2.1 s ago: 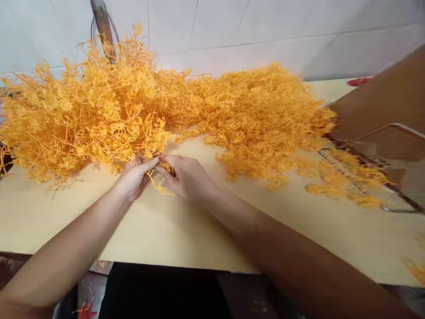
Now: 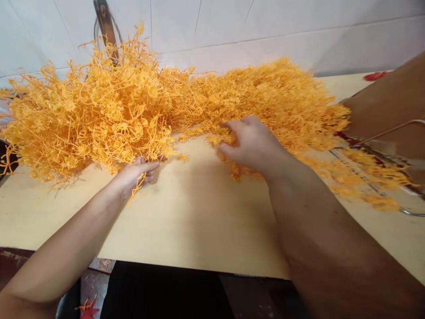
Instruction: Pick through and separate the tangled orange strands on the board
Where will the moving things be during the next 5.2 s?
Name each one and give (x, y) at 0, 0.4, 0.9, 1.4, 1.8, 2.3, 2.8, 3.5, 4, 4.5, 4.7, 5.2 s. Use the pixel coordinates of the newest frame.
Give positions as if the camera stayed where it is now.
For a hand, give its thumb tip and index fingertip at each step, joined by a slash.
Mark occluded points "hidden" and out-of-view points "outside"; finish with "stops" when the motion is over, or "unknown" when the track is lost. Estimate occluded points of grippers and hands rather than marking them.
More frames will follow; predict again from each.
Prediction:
small branched orange plastic sprig: (139, 183) (148, 184) (156, 184) (148, 187) (145, 190) (146, 180) (144, 177) (131, 167) (128, 164) (139, 160) (151, 164) (153, 164)
left hand: (162, 164)/(165, 162) (169, 160)/(158, 164) (169, 162)/(161, 169) (169, 166)/(165, 174) (174, 167)/(164, 179) (162, 154)/(165, 161) (157, 157)/(161, 159) (147, 148)/(157, 153) (138, 144)/(134, 162) (137, 146)/(132, 156) (144, 152)/(138, 161) (146, 151)/(151, 155)
right hand: (219, 146)/(220, 133) (161, 162)/(166, 166) (169, 146)/(178, 159) unknown

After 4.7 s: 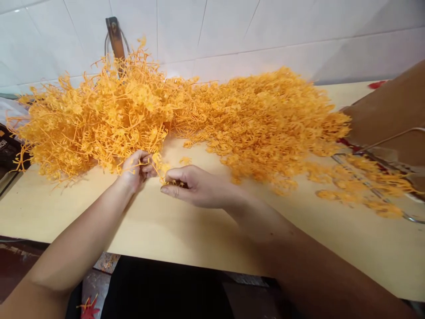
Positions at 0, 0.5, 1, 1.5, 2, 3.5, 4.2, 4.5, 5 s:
small branched orange plastic sprig: (155, 165) (157, 165) (146, 179) (142, 181) (141, 181) (156, 181) (151, 173) (153, 174) (157, 182)
left hand: (148, 154)/(143, 161) (151, 153)/(155, 156) (164, 160)/(165, 156) (168, 167)/(162, 167) (157, 170)/(155, 167) (172, 162)/(172, 168) (158, 154)/(159, 158) (162, 158)/(166, 158) (169, 160)/(164, 156)
right hand: (162, 190)/(180, 192) (164, 179)/(174, 183) (163, 179)/(170, 184) (165, 183)/(168, 189) (200, 146)/(202, 150) (166, 177)/(173, 186) (172, 202)/(182, 204) (182, 172)/(187, 168) (168, 168)/(173, 172)

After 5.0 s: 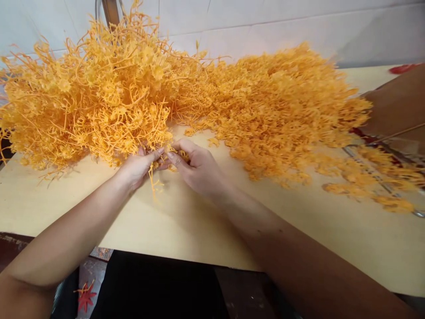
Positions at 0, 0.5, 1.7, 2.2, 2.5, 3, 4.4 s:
small branched orange plastic sprig: (154, 174) (150, 161) (150, 168) (145, 156) (141, 167) (146, 170) (147, 166)
left hand: (167, 150)/(162, 145) (156, 147)/(150, 146) (160, 152)/(154, 151) (148, 146)/(142, 146) (154, 148)/(148, 153) (159, 149)/(152, 155) (155, 145)/(153, 151)
right hand: (166, 159)/(172, 163) (159, 206)/(183, 211) (167, 186)/(187, 190) (176, 198)/(197, 201) (182, 169)/(183, 161) (162, 170)/(167, 176) (159, 182)/(152, 185)

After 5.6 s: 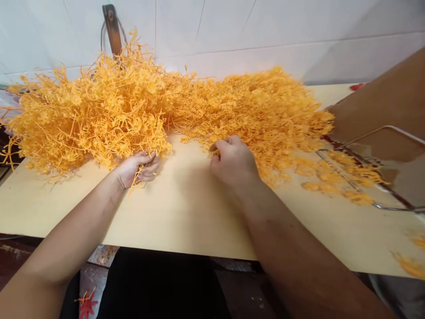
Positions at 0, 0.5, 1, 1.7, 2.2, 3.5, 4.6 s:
small branched orange plastic sprig: (139, 173) (129, 173) (128, 173) (144, 169) (154, 173) (150, 169) (156, 171)
left hand: (158, 154)/(150, 163) (147, 142)/(139, 158) (145, 140)/(137, 156) (159, 147)/(153, 148) (161, 150)/(149, 152) (156, 153)/(148, 158) (156, 150)/(150, 148)
right hand: (217, 155)/(211, 152) (204, 146)/(197, 146) (153, 148)/(158, 150) (160, 169)/(167, 175) (155, 172)/(155, 171) (165, 150)/(169, 159) (161, 182)/(158, 183)

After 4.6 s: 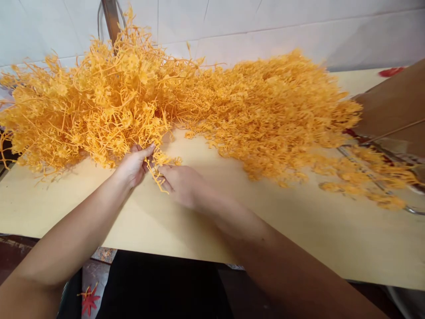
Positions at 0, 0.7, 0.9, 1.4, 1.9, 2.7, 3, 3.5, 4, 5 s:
small branched orange plastic sprig: (157, 170) (150, 163) (148, 160) (154, 168) (146, 162) (157, 161) (156, 164) (161, 173) (150, 166) (160, 176)
right hand: (162, 181)/(160, 182) (160, 222)/(161, 230) (181, 169)/(172, 170) (161, 160)/(166, 165) (160, 196)/(174, 203) (223, 146)/(216, 134) (169, 162)/(174, 157) (168, 175)/(180, 181) (161, 184)/(165, 190) (156, 167)/(162, 169)

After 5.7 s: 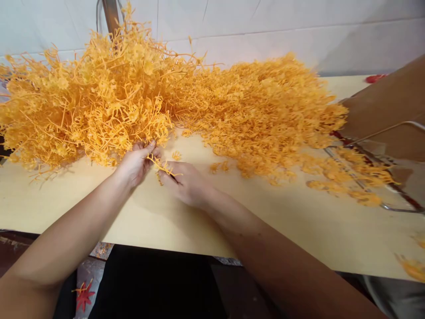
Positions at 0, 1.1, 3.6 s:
small branched orange plastic sprig: (160, 166) (141, 156) hidden
left hand: (157, 144)/(151, 144) (142, 134)/(135, 143) (121, 142)/(115, 116)
right hand: (162, 175)/(167, 181) (149, 169)/(147, 157) outside

